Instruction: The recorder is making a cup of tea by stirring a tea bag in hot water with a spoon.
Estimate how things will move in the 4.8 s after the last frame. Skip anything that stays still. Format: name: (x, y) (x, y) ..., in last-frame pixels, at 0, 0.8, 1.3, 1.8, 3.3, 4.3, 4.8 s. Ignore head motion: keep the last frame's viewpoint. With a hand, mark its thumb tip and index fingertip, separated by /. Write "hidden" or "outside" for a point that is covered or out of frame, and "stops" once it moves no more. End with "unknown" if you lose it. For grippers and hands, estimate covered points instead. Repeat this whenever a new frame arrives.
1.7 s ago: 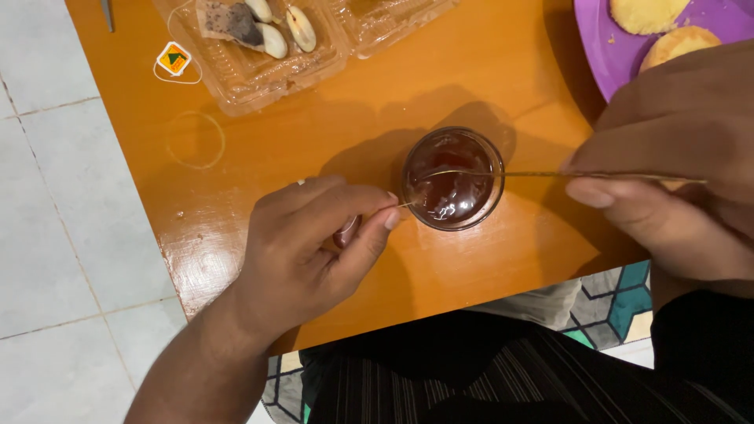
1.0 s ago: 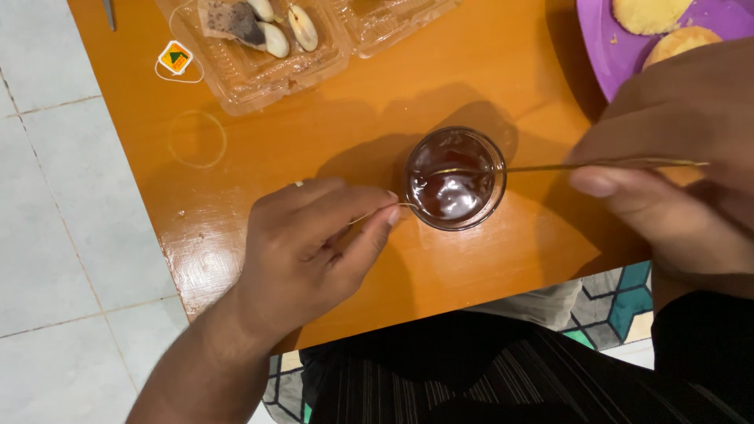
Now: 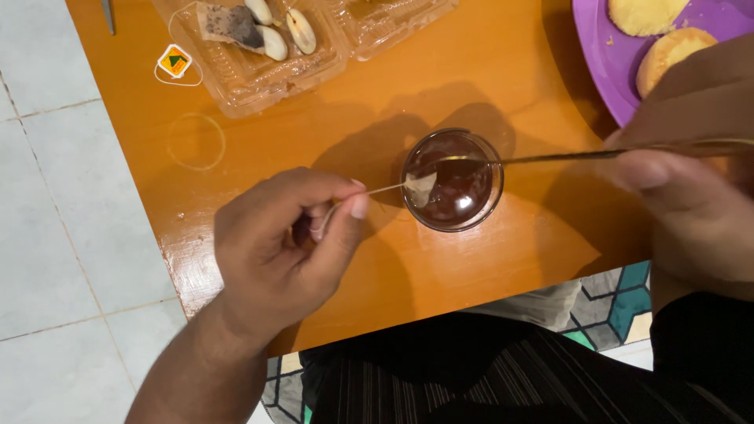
gold metal spoon: (560, 157) (496, 167) (512, 174) (529, 182) (540, 158) (517, 166) (518, 170)
wet tea bag with string: (421, 187) (418, 180) (417, 175) (418, 203) (415, 195) stops
left hand: (355, 194)/(345, 187) (392, 226)/(389, 191) (360, 201)/(347, 199) (362, 203)/(353, 198) (345, 200)/(347, 191) (388, 210)/(384, 205) (388, 212)/(383, 206)
right hand: (639, 169)/(639, 155) (520, 173)/(524, 152) unknown

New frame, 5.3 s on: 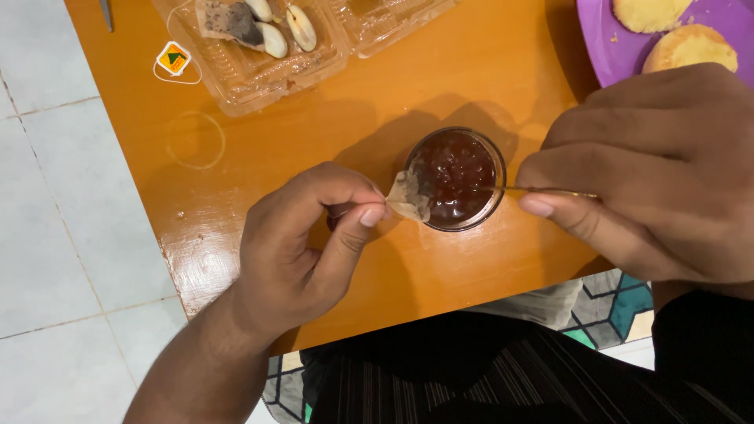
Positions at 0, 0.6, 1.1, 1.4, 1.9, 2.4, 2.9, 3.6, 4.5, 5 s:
gold metal spoon: (512, 188) (512, 181) (505, 172) (501, 198) (492, 174) (503, 184) (502, 187) (494, 193) (485, 126) (500, 74)
wet tea bag with string: (411, 196) (406, 196) (405, 197) (405, 195) (406, 194) (403, 194) (404, 195) (404, 195) (406, 193) (394, 171)
left hand: (375, 208)/(368, 202) (375, 211)/(370, 206) (375, 212)/(368, 209) (377, 212)/(370, 210) (378, 214)/(371, 208) (379, 214)/(370, 211) (379, 216)/(372, 210) (378, 215)/(369, 208) (375, 213)/(366, 205) (343, 192)/(338, 181)
right hand: (523, 202)/(534, 177) (526, 202)/(537, 176) (516, 194)/(532, 165) (514, 211)/(525, 187) (503, 195)/(519, 168) (521, 209)/(529, 185) (511, 204)/(528, 184) (503, 204)/(519, 179) (511, 139)/(519, 67) (617, 371)/(621, 373)

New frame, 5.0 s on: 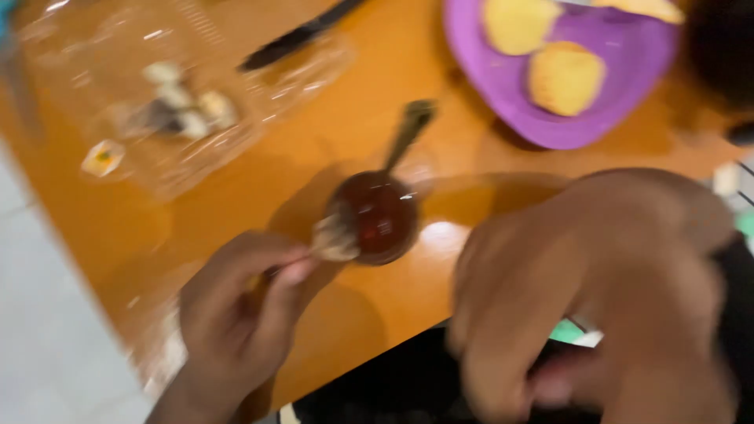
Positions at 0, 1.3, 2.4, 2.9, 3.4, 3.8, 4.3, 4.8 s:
gold metal spoon: (399, 147) (399, 147) (388, 210) (388, 193) (376, 182) (376, 177) (386, 177) (387, 180)
wet tea bag with string: (337, 234) (320, 217) (323, 234) (333, 235) (321, 234) (347, 210) (330, 199) (325, 183)
left hand: (298, 260)/(291, 252) (282, 242)/(276, 234) (333, 264)/(308, 226) (330, 262)/(320, 245) (315, 257)/(329, 236) (315, 209)/(326, 196) (307, 187)/(304, 188) (311, 184)/(304, 178)
right hand: (521, 353)/(519, 352) (667, 360)/(634, 298) (408, 216)/(409, 195) (402, 203)/(403, 173) (391, 198)/(389, 169) (397, 193)/(399, 165) (405, 175)/(424, 160) (406, 173)/(420, 161)

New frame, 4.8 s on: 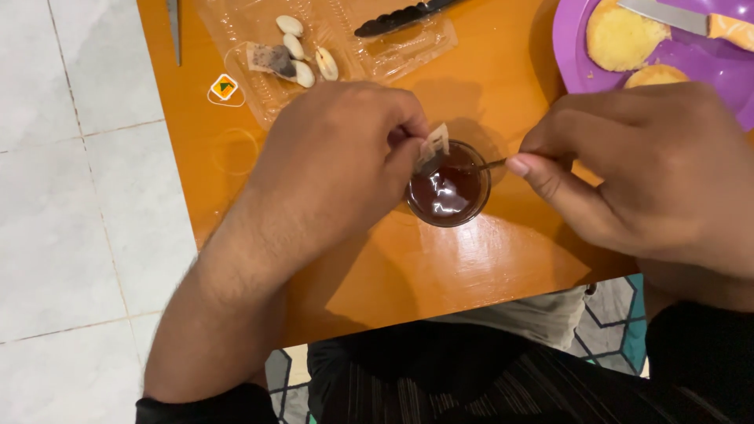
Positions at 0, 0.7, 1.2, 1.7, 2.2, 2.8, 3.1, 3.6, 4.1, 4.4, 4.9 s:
gold metal spoon: (495, 164) (493, 158) (532, 159) (539, 168) (525, 180) (519, 144) (554, 140) (561, 153) (538, 198) (541, 183) (505, 207)
wet tea bag with string: (432, 150) (439, 201) (429, 214) (434, 214) (425, 217) (422, 212) (424, 201) (419, 203) (422, 212) (422, 210) (425, 187)
left hand: (419, 147)/(413, 140) (409, 209)/(431, 209) (386, 226)/(419, 218) (385, 226)/(415, 220) (382, 219)/(406, 217) (379, 213)/(412, 212) (380, 213)/(414, 212) (381, 202)/(413, 198) (385, 202)/(404, 204) (389, 202)/(402, 201) (416, 176)/(420, 160)
right hand: (519, 162)/(538, 153) (525, 145)/(534, 141) (575, 147)/(586, 140) (598, 158)/(592, 157) (561, 203)/(564, 173) (553, 121)/(559, 127) (626, 97)/(613, 125) (633, 158)/(620, 175) (579, 220)/(588, 189) (585, 204)/(593, 189) (544, 235)/(542, 201)

